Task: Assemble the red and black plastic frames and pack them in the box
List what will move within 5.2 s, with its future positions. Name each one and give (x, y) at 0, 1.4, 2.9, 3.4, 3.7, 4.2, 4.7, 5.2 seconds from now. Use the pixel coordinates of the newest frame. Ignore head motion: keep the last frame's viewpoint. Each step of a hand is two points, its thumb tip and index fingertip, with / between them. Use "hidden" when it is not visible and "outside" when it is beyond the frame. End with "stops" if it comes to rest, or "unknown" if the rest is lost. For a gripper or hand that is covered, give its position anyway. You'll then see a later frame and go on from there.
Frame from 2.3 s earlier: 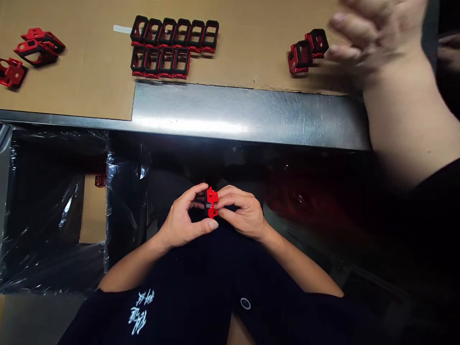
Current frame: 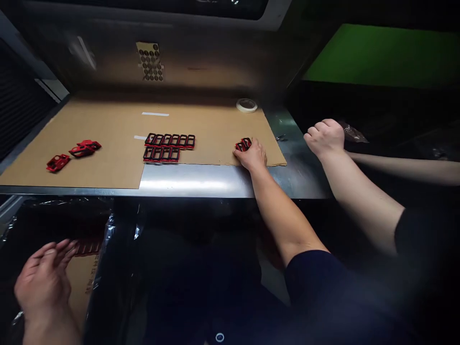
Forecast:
red and black plastic frame: (241, 147) (205, 254) (226, 289) (210, 245) (210, 249) (210, 252) (208, 252) (206, 250)
red and black plastic frame: (247, 143) (193, 249) (208, 288) (197, 254) (197, 258) (196, 261) stops
right hand: (238, 149)/(251, 137) (202, 269)/(198, 233) (221, 316)/(219, 241) (219, 255)/(214, 232) (212, 250)/(217, 253) (212, 252)/(217, 258) (212, 253)/(213, 256) (212, 254)/(208, 252)

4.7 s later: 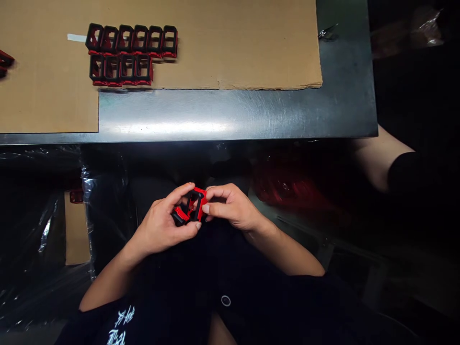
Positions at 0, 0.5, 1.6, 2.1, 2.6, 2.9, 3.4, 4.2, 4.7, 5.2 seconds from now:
left hand: (195, 220)/(195, 183) (192, 216)/(193, 184) (188, 216)/(190, 186) (187, 215)/(189, 186) (190, 216)/(189, 185) (195, 221)/(188, 186) (199, 231)/(199, 194) (201, 227)/(200, 192) stops
right hand: (198, 208)/(201, 210) (199, 208)/(194, 205) (198, 212)/(193, 211) (195, 212)/(191, 209) (197, 212)/(192, 205) (206, 206)/(201, 195) (206, 252)/(225, 246) (205, 247)/(227, 245) (207, 244)/(226, 243) (208, 241)/(227, 241)

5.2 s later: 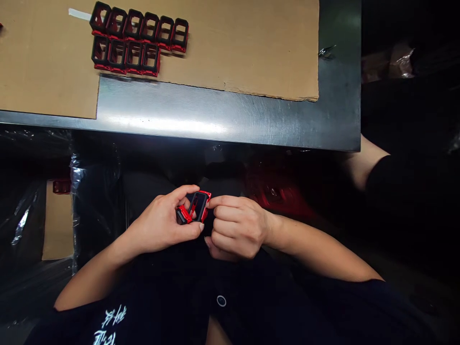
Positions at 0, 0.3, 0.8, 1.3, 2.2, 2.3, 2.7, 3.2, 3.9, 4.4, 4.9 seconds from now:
red and black plastic frame: (201, 206) (201, 205) (201, 200) (217, 254) (202, 205) (202, 205) (199, 203) (198, 204) (196, 204) (196, 203) (200, 201)
red and black plastic frame: (184, 215) (183, 214) (181, 211) (183, 271) (185, 216) (185, 216) (186, 215) (185, 216) (185, 215) (185, 213) (184, 211)
left hand: (199, 224)/(200, 190) (199, 222)/(200, 189) (199, 219)/(197, 177) (212, 268)/(208, 204) (197, 219)/(206, 183) (197, 219)/(205, 183) (195, 214)/(203, 182) (194, 216)/(202, 185) (192, 214)/(200, 185) (194, 214)/(199, 185) (200, 221)/(197, 182)
right hand: (205, 239)/(222, 239) (207, 241)/(224, 242) (213, 203)/(212, 196) (223, 285)/(226, 267) (204, 213)/(205, 207) (205, 209)/(204, 206) (204, 214)/(203, 202) (201, 212)/(201, 205) (200, 211)/(197, 205) (201, 211)/(197, 203) (205, 216)/(201, 195)

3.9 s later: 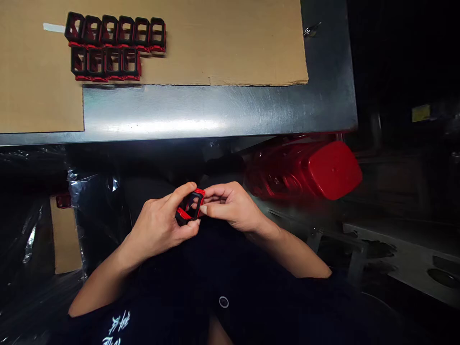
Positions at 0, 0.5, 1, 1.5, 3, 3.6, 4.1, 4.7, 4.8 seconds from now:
red and black plastic frame: (193, 204) (193, 203) (196, 201) (198, 204) (196, 208) (196, 206) (197, 206) (187, 195) (188, 194)
red and black plastic frame: (183, 217) (183, 214) (182, 212) (182, 216) (180, 204) (178, 205) (171, 209) (172, 214) (173, 214)
left hand: (191, 214)/(195, 185) (192, 214)/(194, 184) (199, 220)/(192, 182) (200, 226)/(193, 183) (194, 213)/(195, 190) (197, 209)/(193, 187) (186, 215)/(184, 213) (189, 212)/(187, 210) (189, 212)/(186, 210)
right hand: (197, 211)/(193, 205) (197, 211)/(193, 204) (201, 216)/(197, 195) (196, 214)/(190, 201) (201, 211)/(195, 220) (199, 209)/(192, 218) (201, 198)/(197, 193) (193, 206)/(191, 208) (191, 207)/(191, 208)

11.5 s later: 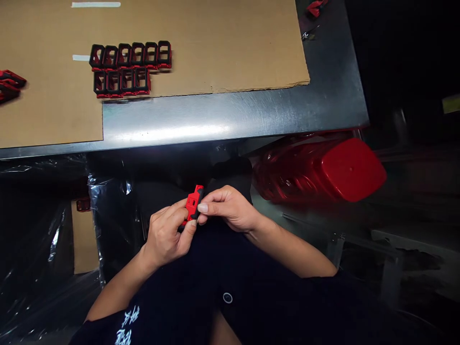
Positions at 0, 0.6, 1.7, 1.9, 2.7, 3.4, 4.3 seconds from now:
red and black plastic frame: (194, 203) (197, 201) (197, 198) (194, 198) (203, 200) (197, 203) (199, 205)
left hand: (194, 217)/(195, 219) (193, 216)/(193, 216) (195, 212)/(194, 213) (194, 211)/(192, 213) (189, 195)/(193, 185) (198, 210)/(196, 186) (197, 203)/(197, 189)
right hand: (198, 208)/(198, 214) (197, 211)/(201, 209) (201, 189)/(202, 205) (194, 199)/(201, 205) (205, 219)/(215, 210) (196, 223)/(205, 220) (198, 222)/(207, 222)

